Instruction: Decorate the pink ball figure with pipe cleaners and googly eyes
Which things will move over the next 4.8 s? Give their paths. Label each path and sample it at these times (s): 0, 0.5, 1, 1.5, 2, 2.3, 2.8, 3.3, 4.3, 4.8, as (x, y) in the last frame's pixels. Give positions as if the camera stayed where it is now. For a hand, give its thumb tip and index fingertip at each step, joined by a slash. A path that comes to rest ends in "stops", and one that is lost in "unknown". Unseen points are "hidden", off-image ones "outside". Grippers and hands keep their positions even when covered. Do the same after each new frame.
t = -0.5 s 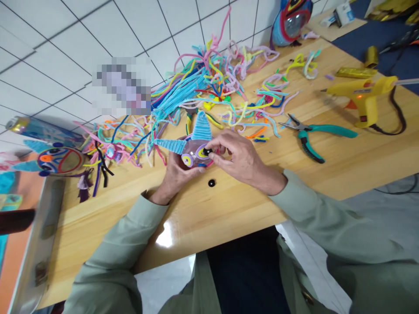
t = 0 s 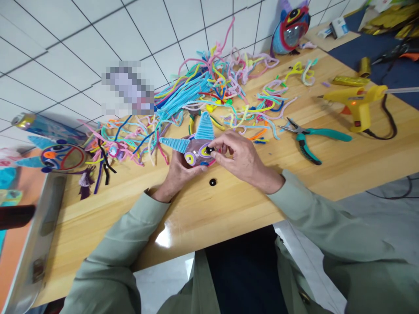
pink ball figure with blue ears: (199, 153) (201, 152) (204, 153) (206, 151) (208, 151) (214, 155) (207, 146) (206, 149) stops
black googly eye: (209, 150) (209, 149) (216, 151) (219, 145) (221, 145) (229, 151) (219, 136) hidden hidden hidden
yellow hot glue gun: (357, 99) (357, 99) (357, 99) (352, 102) (346, 99) (358, 90) (263, 147) (239, 158) (235, 160) (235, 161)
left hand: (208, 169)/(192, 141) (210, 168)/(194, 140) (212, 170)/(198, 142) (211, 169)/(199, 140) (216, 167)/(200, 142) (221, 170)/(208, 145) (218, 155)/(200, 137) (221, 162)/(201, 135) stops
right hand: (213, 152)/(210, 151) (221, 151)/(220, 147) (352, 131)/(379, 123) (354, 125)/(379, 114) (335, 114)/(353, 114) (339, 102)/(357, 105) (259, 156)/(260, 150) (249, 164)/(244, 158) (248, 164)/(243, 164) (246, 166)/(242, 163)

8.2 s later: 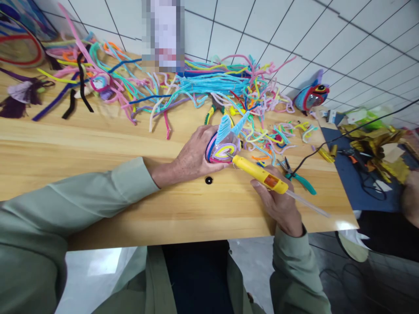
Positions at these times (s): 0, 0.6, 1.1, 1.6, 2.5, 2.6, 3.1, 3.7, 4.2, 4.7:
black googly eye: (209, 181) (209, 181) (209, 181) (209, 181) (208, 183) (211, 184) (226, 156) (227, 156) (223, 156) (217, 154)
yellow hot glue gun: (261, 175) (264, 174) (354, 177) (348, 177) (337, 178) stops
left hand: (230, 168)/(225, 132) (229, 165)/(222, 133) (218, 161)/(219, 137) (220, 163)/(218, 138) (229, 164)/(225, 134) (229, 164)/(225, 135) (229, 164)/(226, 138) (228, 164)/(226, 137) (226, 164)/(223, 142) (221, 165)/(219, 141)
right hand: (251, 182)/(251, 178) (253, 181)/(252, 179) (341, 175)/(332, 181) unknown

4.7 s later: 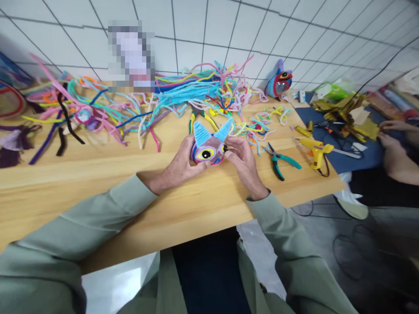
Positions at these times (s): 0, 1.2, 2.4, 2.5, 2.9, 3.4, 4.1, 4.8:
black googly eye: (206, 154) (197, 150) stops
left hand: (211, 163)/(204, 142) (197, 150)/(200, 138) (196, 149)/(200, 138) (198, 149)/(199, 137) (199, 149)/(200, 137) (197, 148)/(200, 138) (195, 149)/(198, 139) (199, 150)/(201, 136)
right hand: (223, 151)/(228, 142) (223, 147)/(222, 143) (219, 148)/(220, 144) stops

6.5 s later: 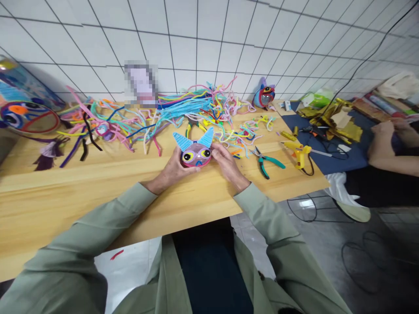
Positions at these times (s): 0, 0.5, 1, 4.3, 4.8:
pink ball figure with blue ears: (196, 155) (198, 154) (197, 153) (197, 126) (197, 127)
black googly eye: (207, 154) (208, 151) (208, 150) (206, 123) (206, 124)
black googly eye: (187, 157) (189, 156) (189, 156) (191, 127) (189, 126)
left hand: (201, 170)/(190, 146) (202, 168)/(191, 147) (203, 168)/(191, 145) (202, 142)/(191, 120) (200, 148)/(201, 151)
right hand: (210, 150)/(207, 146) (212, 150)/(209, 146) (226, 152)/(225, 144) (222, 133)/(228, 118) (268, 124)/(266, 128)

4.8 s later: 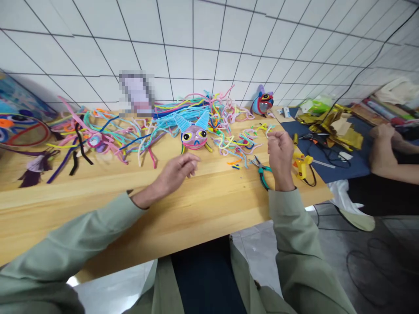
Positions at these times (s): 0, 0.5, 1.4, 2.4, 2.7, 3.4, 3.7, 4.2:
left hand: (197, 161)/(199, 162) (212, 174)/(210, 179) (204, 173)/(209, 174) (207, 174)/(213, 172) (203, 172)/(203, 178) (207, 175)/(215, 173) (207, 174)/(210, 178) (229, 191)/(222, 193)
right hand: (268, 135)/(267, 138) (209, 168)/(215, 163) (204, 170)/(213, 165) (207, 171)/(210, 166) (204, 171)/(208, 167) (208, 172)/(209, 169) (212, 170)/(215, 169) (206, 149)/(209, 158)

